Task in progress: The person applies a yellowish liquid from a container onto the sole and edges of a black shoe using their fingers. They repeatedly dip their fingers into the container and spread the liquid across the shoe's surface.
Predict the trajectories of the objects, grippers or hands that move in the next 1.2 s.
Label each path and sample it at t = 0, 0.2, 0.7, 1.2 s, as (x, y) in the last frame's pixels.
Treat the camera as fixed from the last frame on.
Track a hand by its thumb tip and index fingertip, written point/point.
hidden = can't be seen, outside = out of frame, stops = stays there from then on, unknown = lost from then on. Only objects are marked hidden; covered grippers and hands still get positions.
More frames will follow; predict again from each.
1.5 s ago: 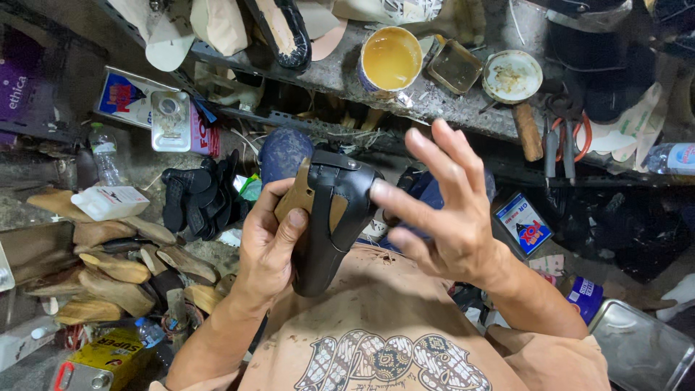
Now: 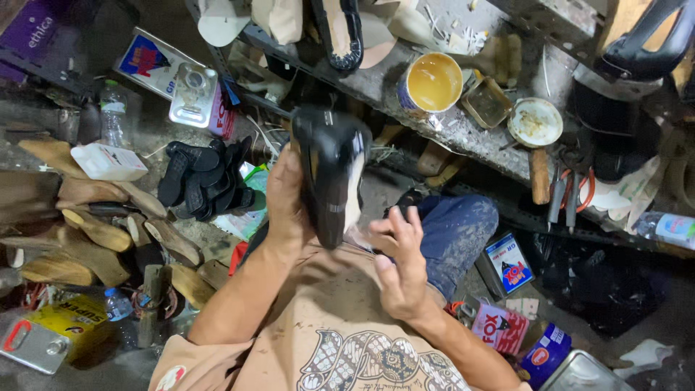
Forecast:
black shoe on a wooden last: (331, 174) (346, 207) (354, 226) (358, 226)
left hand: (303, 159)/(323, 160) (300, 197)/(326, 171) (314, 220)/(336, 194) (320, 221)/(340, 194)
right hand: (389, 259)/(402, 211) (449, 242)/(499, 198) (432, 268)/(432, 226) (397, 285)/(384, 258)

